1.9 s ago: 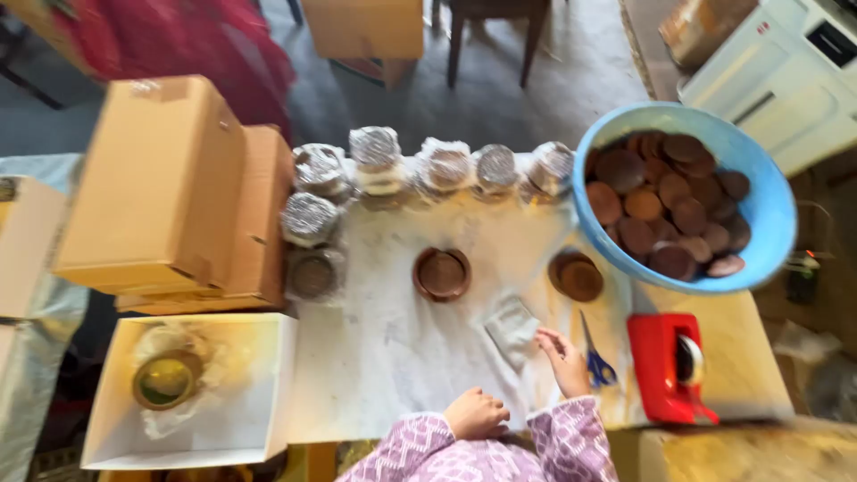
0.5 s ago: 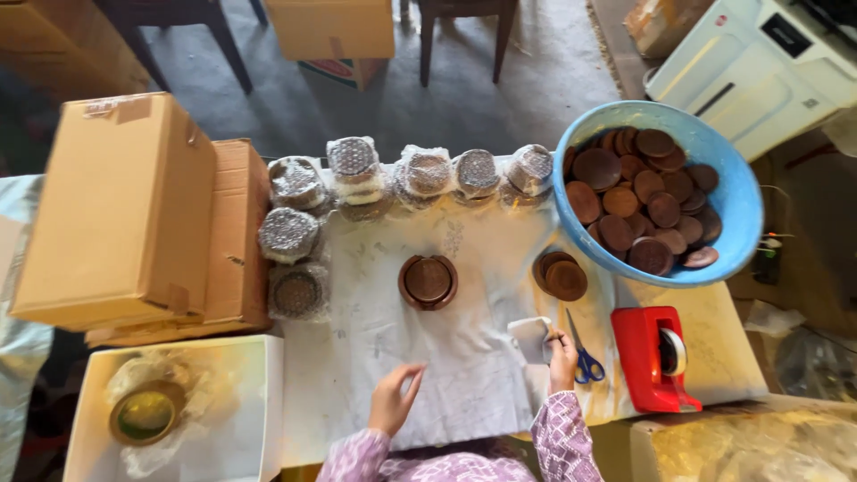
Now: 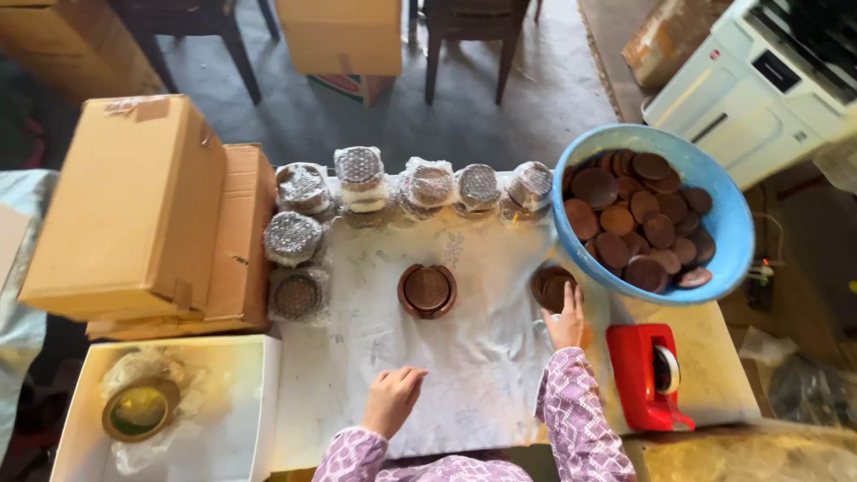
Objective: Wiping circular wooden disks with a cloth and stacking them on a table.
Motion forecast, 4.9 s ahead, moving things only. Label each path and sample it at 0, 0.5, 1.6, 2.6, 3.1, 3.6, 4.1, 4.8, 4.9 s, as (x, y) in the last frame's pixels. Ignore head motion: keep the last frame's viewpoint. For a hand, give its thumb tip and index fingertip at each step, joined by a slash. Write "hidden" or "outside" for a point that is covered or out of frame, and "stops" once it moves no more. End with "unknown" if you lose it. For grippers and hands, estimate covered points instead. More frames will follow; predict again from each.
white cloth: (549, 319) (517, 326) (432, 328) (454, 313) (452, 313) (446, 312) (444, 317) (448, 319) (443, 327)
round wooden disk: (558, 291) (519, 311) hidden hidden hidden hidden hidden hidden hidden
left hand: (420, 381)/(423, 373) (453, 352)/(468, 346) (424, 318)/(451, 306) (438, 315)/(465, 305) (441, 317)/(471, 310) (441, 320)/(471, 313) (436, 323)/(465, 314) (437, 325)/(466, 317) (428, 319)/(455, 306)
right hand: (542, 310)/(568, 280) (524, 319)/(532, 310) (432, 363)/(427, 326) (444, 335)/(446, 298) (446, 333)/(452, 294) (447, 329)/(446, 294) (444, 335)/(441, 299) (436, 342)/(438, 300) (433, 356)/(434, 312)

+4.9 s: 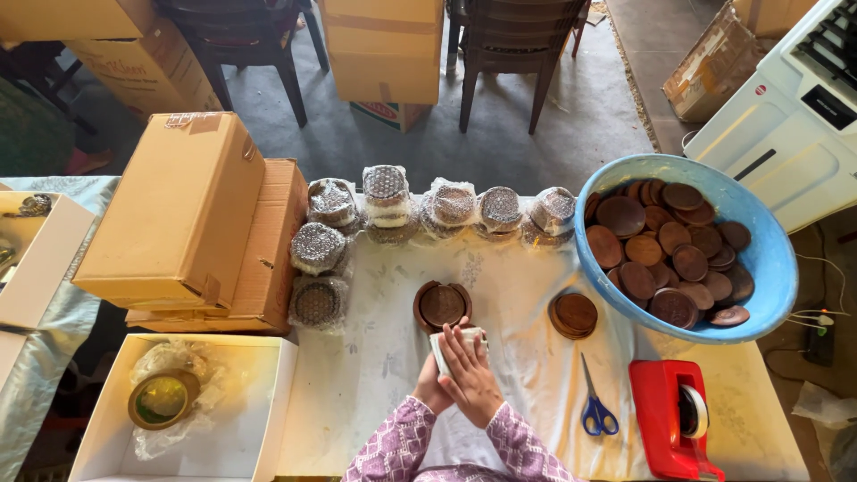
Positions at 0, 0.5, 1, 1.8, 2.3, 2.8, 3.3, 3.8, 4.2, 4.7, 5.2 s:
white cloth: (453, 347) (480, 325) (488, 377) (488, 329) (465, 336) (478, 337) (460, 354) (479, 331) (492, 357) (457, 367) (457, 344)
round wooden disk: hidden hidden (477, 353) (465, 353) (461, 354) (471, 356) (453, 343) (481, 358) (467, 346) (462, 348) (475, 348)
left hand: (440, 339)/(468, 328) (487, 354)/(485, 325) (486, 362)/(490, 327) (437, 333)/(461, 319) (447, 335)/(480, 326) (440, 325)/(478, 313) (424, 318)/(463, 304) (504, 375)/(480, 323) (451, 330)/(447, 312) (416, 336)/(457, 327) (424, 335)/(469, 328)
right hand: (442, 375)/(446, 331) (505, 330)/(484, 314) (502, 344)/(479, 336) (486, 337)/(493, 312) (464, 351)/(472, 313) (482, 350)/(486, 314) (465, 376)/(467, 331) (497, 339)/(471, 327) (488, 339)/(478, 331) (445, 391)/(441, 357) (445, 366)/(445, 331)

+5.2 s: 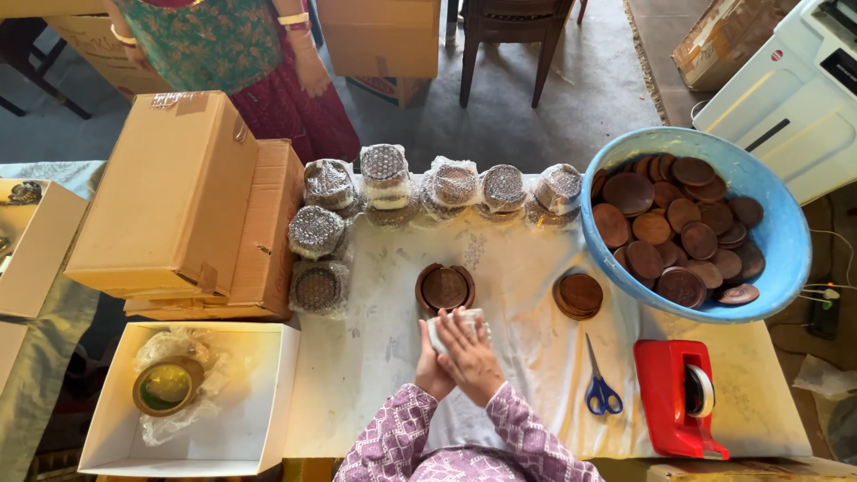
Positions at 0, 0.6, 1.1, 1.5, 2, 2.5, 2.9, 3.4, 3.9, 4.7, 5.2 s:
white cloth: (453, 329) (487, 306) (487, 361) (494, 333) (451, 345) (484, 311) (489, 333) (465, 328) (485, 311) (492, 326) (456, 336)
left hand: (420, 320)/(465, 312) (473, 344)/(476, 306) (495, 371)/(477, 319) (456, 329)/(470, 317) (425, 318)/(468, 314) (494, 347)/(484, 309) (484, 350)/(446, 302) (449, 324)/(471, 316) (477, 339)/(489, 326) (461, 341)/(465, 327) (418, 324)/(466, 318)
right hand: (441, 351)/(440, 316) (503, 319)/(485, 298) (488, 334)/(472, 327) (483, 331)/(483, 323) (447, 374)/(447, 331) (503, 316)/(470, 308) (491, 330)/(478, 324) (465, 342)/(469, 313) (493, 323)/(496, 294) (485, 330)/(491, 312) (457, 360)/(457, 325)

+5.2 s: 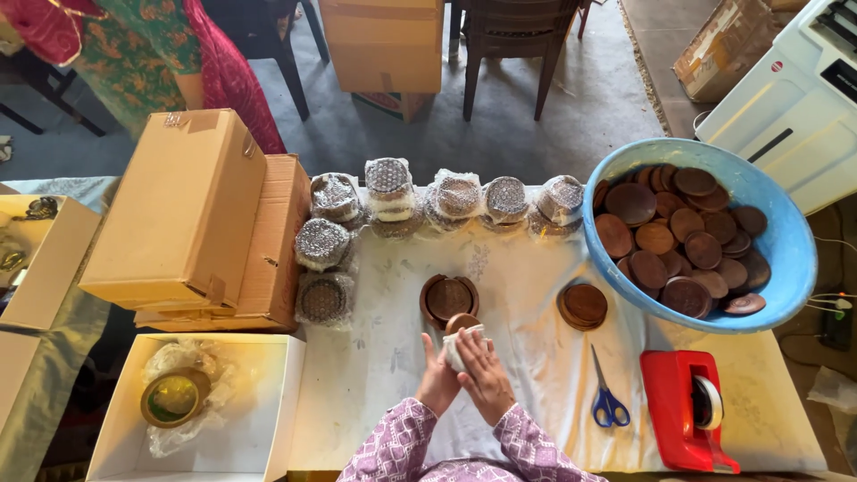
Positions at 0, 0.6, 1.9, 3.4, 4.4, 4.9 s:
white cloth: (458, 347) (491, 339) (466, 353) (472, 332) (494, 340) (501, 334)
round wooden disk: (462, 333) (469, 346) hidden hidden hidden (472, 351)
left hand: (420, 334)/(468, 329) (494, 382)/(476, 335) (450, 337)/(481, 333) (454, 337)/(482, 326) (503, 372)/(485, 330) (469, 352)/(476, 345)
right hand: (459, 371)/(459, 335) (493, 341)/(477, 337) (466, 363)/(467, 336) (468, 354)/(483, 317) (500, 344)/(482, 340) (492, 339)/(497, 329)

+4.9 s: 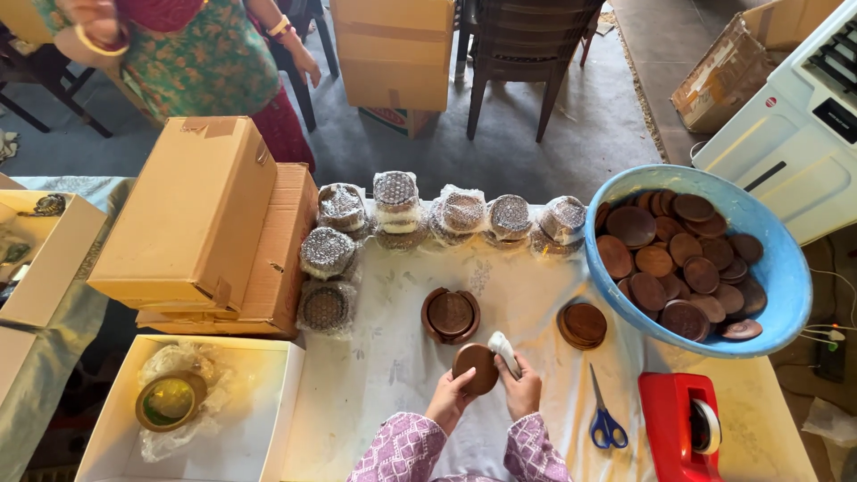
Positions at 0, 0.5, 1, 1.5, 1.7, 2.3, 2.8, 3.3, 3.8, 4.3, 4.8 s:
white cloth: (503, 352) (476, 351) (476, 358) (492, 345) (512, 350) (494, 344) (455, 379) (475, 342) (495, 346) (489, 336) (495, 348)
left hand: (471, 368)/(478, 362) (453, 355)/(477, 345) (434, 348)/(468, 332) (498, 386)/(488, 352) (473, 347)/(452, 314) (447, 324)/(472, 318) (427, 330)/(462, 321) (477, 358)/(469, 324) (473, 362)/(481, 357) (477, 372)/(479, 337) (490, 364)/(464, 323)
right hand: (494, 356)/(499, 347) (475, 370)/(481, 337) (476, 376)/(480, 342) (493, 355)/(491, 337) (506, 354)/(504, 341) (495, 354)/(493, 340) (457, 401)/(450, 370) (486, 362)/(477, 348) (498, 350)/(499, 339) (506, 341)/(489, 326) (497, 345)/(485, 341)

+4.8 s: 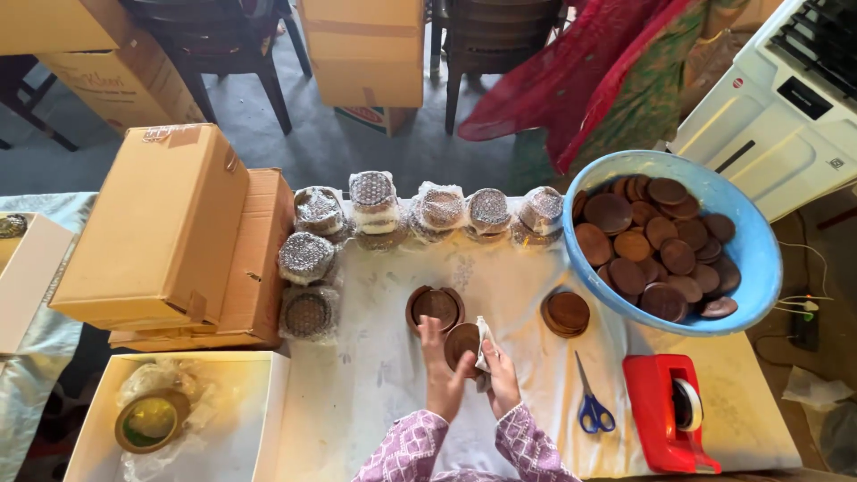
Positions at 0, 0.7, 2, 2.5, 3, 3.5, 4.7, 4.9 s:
white cloth: (485, 343) (476, 358) (517, 366) (518, 369) (574, 314) (568, 316) (466, 376) (476, 369)
round wooden disk: (463, 348) (456, 361) (427, 351) (436, 310) stops
round wooden disk: (568, 312) (568, 312) (568, 312) (568, 312) (568, 312) (567, 313) (466, 343) (462, 335)
left hand: (480, 359)/(452, 320) (414, 337)/(452, 321) (422, 359)/(418, 344) (454, 344)/(447, 312) (451, 354)/(440, 327) (431, 388)/(426, 367) (433, 335)/(458, 320) (434, 325)/(455, 309)
right hand: (487, 340)/(474, 336) (465, 370)/(464, 343) (519, 363)/(519, 354) (519, 369)/(520, 361) (566, 319)/(577, 313) (551, 326)/(575, 304) (466, 383)/(465, 363) (469, 383)/(470, 358)

